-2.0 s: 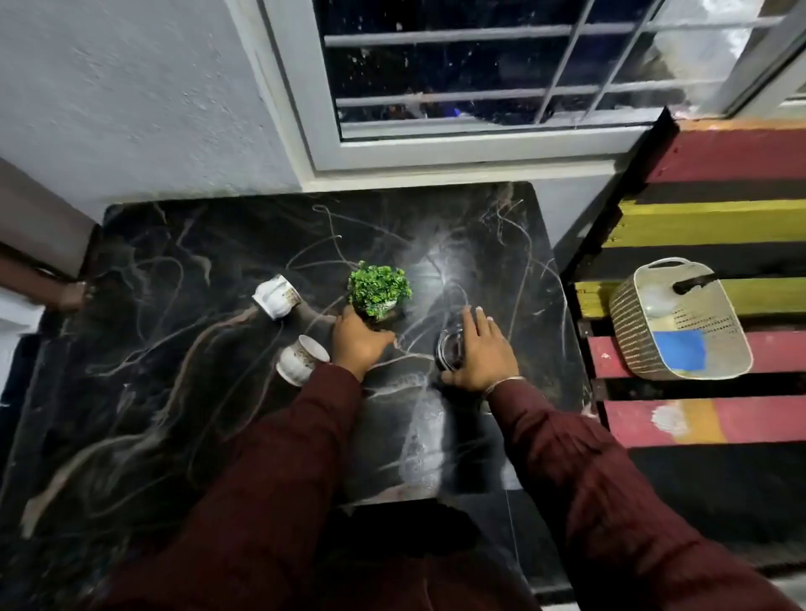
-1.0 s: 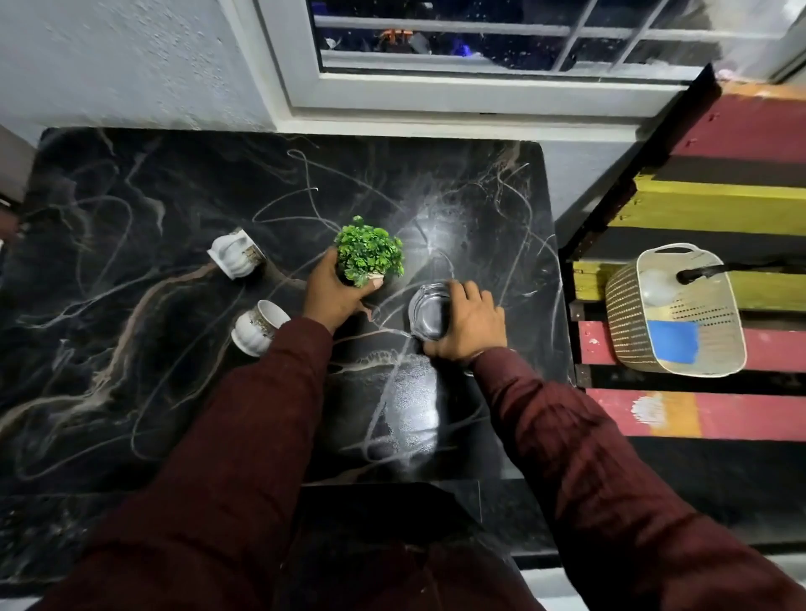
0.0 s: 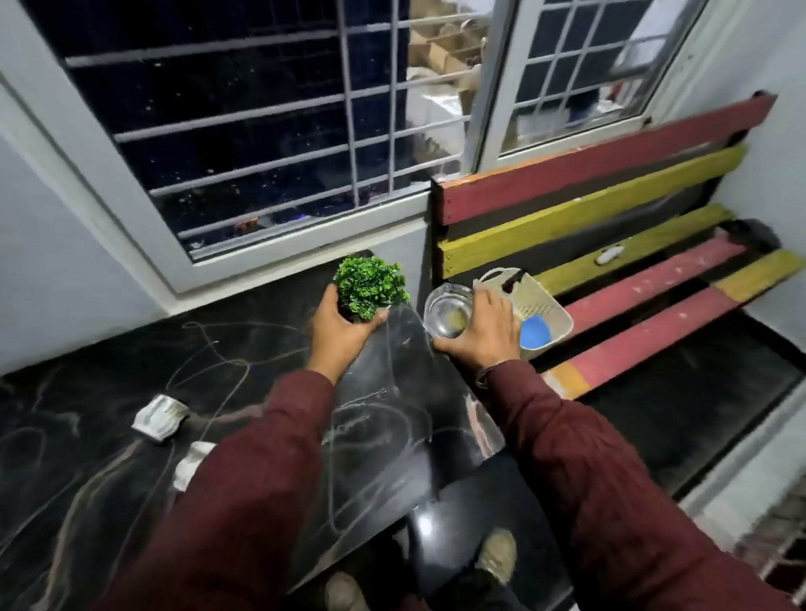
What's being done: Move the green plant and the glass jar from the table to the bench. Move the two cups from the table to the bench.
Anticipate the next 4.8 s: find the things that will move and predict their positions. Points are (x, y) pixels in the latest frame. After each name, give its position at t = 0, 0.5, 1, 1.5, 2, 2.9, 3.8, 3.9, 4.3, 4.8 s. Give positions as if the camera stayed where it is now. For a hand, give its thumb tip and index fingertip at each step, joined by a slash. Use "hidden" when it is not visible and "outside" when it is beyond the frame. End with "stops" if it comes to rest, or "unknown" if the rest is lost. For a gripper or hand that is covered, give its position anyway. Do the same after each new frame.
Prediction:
small green potted plant: (370, 286) (574, 264) (657, 257) (706, 250) (695, 286) (662, 321) stops
clear glass jar: (451, 312) (661, 302) (750, 289) (788, 275) (747, 294) (684, 313) hidden hidden hidden hidden
left hand: (388, 315)/(359, 285) (602, 287)/(556, 264) (664, 282)/(649, 258) (723, 266)/(698, 250) (715, 295)/(685, 280) (673, 328)/(656, 316) (694, 228)/(679, 200) (687, 219)/(672, 186) (608, 217)/(588, 180) (419, 367)/(366, 338)
right hand: (431, 340)/(475, 284) (639, 325)/(673, 288) (722, 309)/(762, 282) (764, 286)/(802, 279) (734, 308)/(752, 295) (691, 328)/(675, 301) (717, 217)/(724, 179) (706, 205)/(714, 165) (644, 189)/(649, 135) (450, 295)/(429, 228)

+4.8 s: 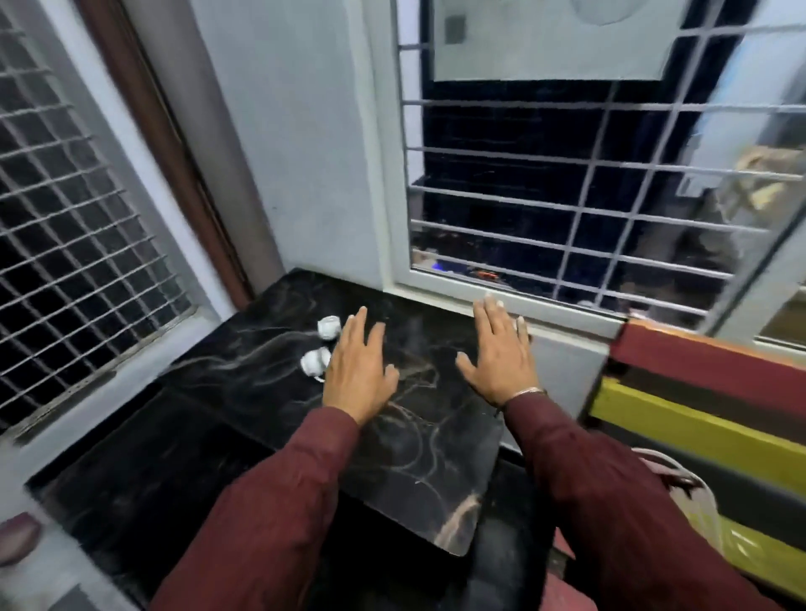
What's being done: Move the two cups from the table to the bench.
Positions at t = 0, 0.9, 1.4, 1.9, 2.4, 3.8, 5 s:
white patterned teacup: (329, 328) (329, 328) (333, 324) (337, 324) (389, 346) outside outside
white patterned teacup: (315, 363) (315, 363) (323, 365) (352, 353) (422, 393) outside outside
left hand: (390, 365)/(379, 324) (296, 318)/(298, 302) (331, 319)/(335, 310) (337, 316)/(331, 318) (393, 349)/(382, 342) outside outside
right hand: (461, 353)/(481, 301) (319, 355)/(328, 323) (320, 361)/(336, 350) (335, 350)/(359, 353) (419, 385)/(429, 388) outside outside

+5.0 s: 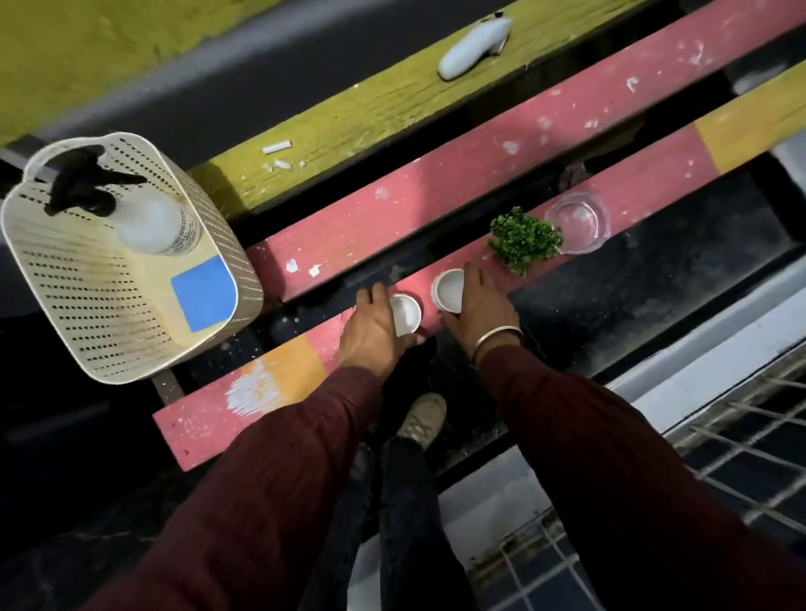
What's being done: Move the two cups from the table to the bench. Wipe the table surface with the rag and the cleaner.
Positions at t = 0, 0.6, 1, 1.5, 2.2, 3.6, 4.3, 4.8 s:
white patterned teacup: (402, 315) (388, 307) (388, 307) (388, 307) (388, 307) hidden hidden hidden
white spray bottle with black nozzle: (139, 214) (139, 214) (139, 214) (143, 216) outside hidden hidden outside
blue rag: (204, 294) (204, 294) (204, 294) (194, 297) outside hidden hidden hidden
left hand: (422, 340)/(385, 297) (129, 272)/(94, 234) (58, 249)/(25, 205) (105, 197)/(99, 181) outside unknown
right hand: (444, 316)/(469, 267) (216, 276)/(219, 223) (154, 299)/(166, 263) (205, 264)/(212, 259) outside unknown

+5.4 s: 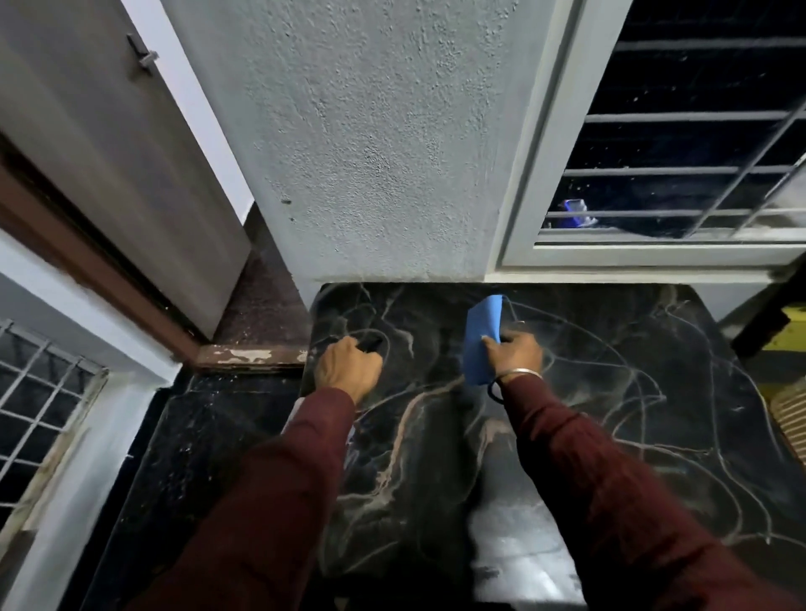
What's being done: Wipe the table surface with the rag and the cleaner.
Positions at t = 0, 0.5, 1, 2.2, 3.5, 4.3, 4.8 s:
white spray bottle with black nozzle: (330, 401) (298, 389) (332, 378) (319, 339) (319, 339) (345, 349) (369, 364)
blue rag: (482, 339) (445, 351) (454, 346) (371, 314) (371, 352) (482, 320) (524, 311)
left hand: (370, 355)/(361, 353) (333, 344)/(327, 345) (366, 337)/(368, 337) (318, 317)/(324, 297) (316, 315)/(320, 298) (393, 321)/(392, 325) (421, 337)/(422, 340)
right hand: (486, 338)/(490, 344) (449, 351)/(454, 358) (461, 349)/(467, 349) (350, 326)/(355, 305) (386, 379)/(367, 354) (463, 331)/(473, 319) (500, 321)/(515, 309)

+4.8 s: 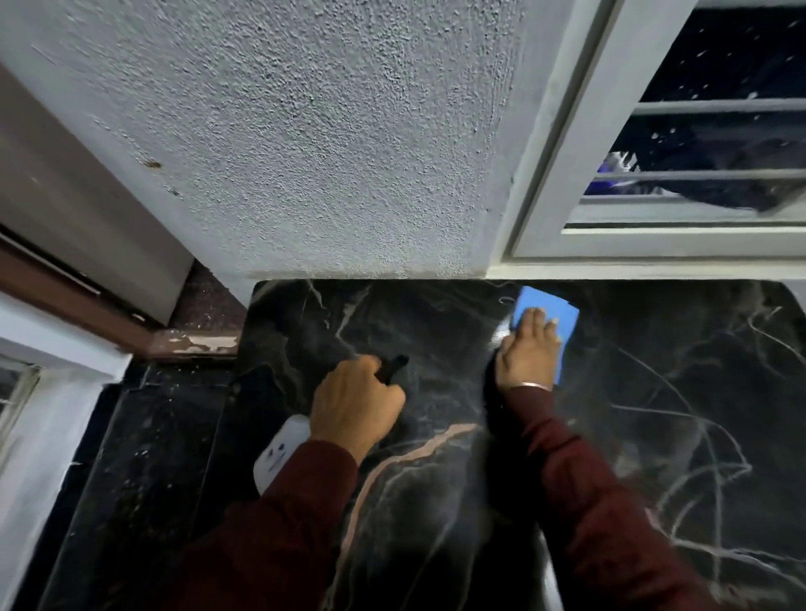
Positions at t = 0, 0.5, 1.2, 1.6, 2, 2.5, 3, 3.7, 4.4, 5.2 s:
white spray bottle with black nozzle: (297, 438) (321, 426) (283, 455) (177, 494) (110, 544) (122, 549) (192, 523) (394, 454) (439, 413) (492, 414)
blue rag: (544, 328) (595, 322) (518, 362) (390, 338) (260, 443) (315, 443) (353, 444) (664, 368) (650, 302) (645, 408)
left hand: (384, 387)/(385, 389) (394, 366)/(395, 372) (364, 387)/(366, 398) (246, 406)/(252, 409) (170, 445)/(185, 442) (188, 451)/(200, 450) (283, 433)/(289, 431) (489, 396)/(481, 392) (486, 351)/(492, 357) (565, 359)/(561, 364)
right hand: (508, 344)/(530, 322) (570, 340)/(583, 323) (491, 389)/(506, 365) (378, 368)/(388, 340) (295, 486)/(270, 452) (347, 485)/(317, 453) (370, 499)/(347, 454) (639, 393)/(643, 374) (630, 328)/(632, 310) (619, 444)/(621, 410)

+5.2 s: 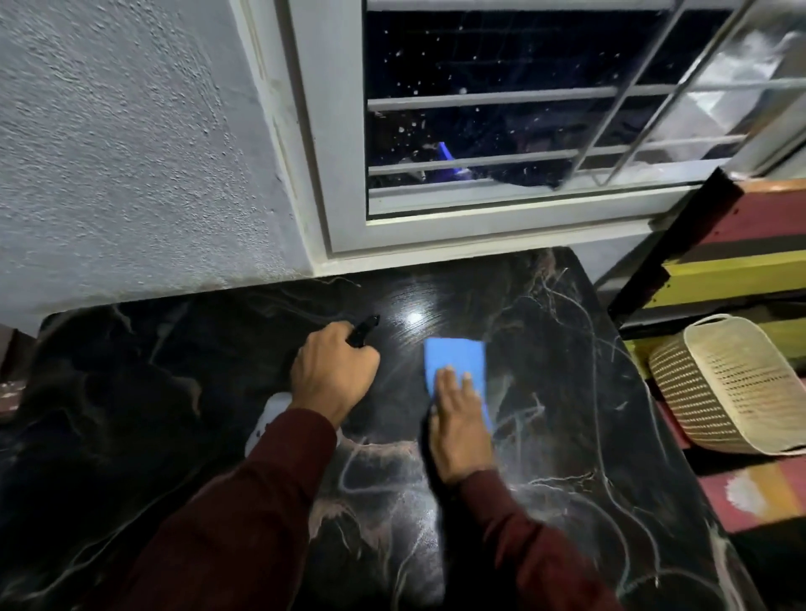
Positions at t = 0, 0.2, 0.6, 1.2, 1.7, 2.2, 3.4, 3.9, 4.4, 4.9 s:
white spray bottle with black nozzle: (287, 413) (313, 409) (351, 395) (365, 369) (422, 368) (446, 387) (287, 480) (163, 560) (198, 550) (337, 532)
blue rag: (456, 375) (405, 355) (538, 327) (388, 291) (490, 292) (513, 346) (545, 307) (449, 337) (461, 413) (484, 445)
left hand: (356, 346)/(357, 352) (381, 341)/(378, 347) (422, 334)/(419, 338) (412, 306)/(414, 315) (470, 316)/(470, 322) (498, 327)/(495, 332) (358, 404)/(360, 404) (240, 452)/(244, 467) (277, 457)/(278, 466) (406, 450)/(405, 454)
right hand: (434, 413)/(441, 381) (388, 397)/(381, 371) (523, 350)/(526, 334) (394, 339)/(387, 327) (482, 334)/(474, 308) (518, 398)/(500, 362) (522, 335)/(530, 310) (444, 379)/(441, 348) (464, 455)/(457, 426) (508, 498)/(486, 464)

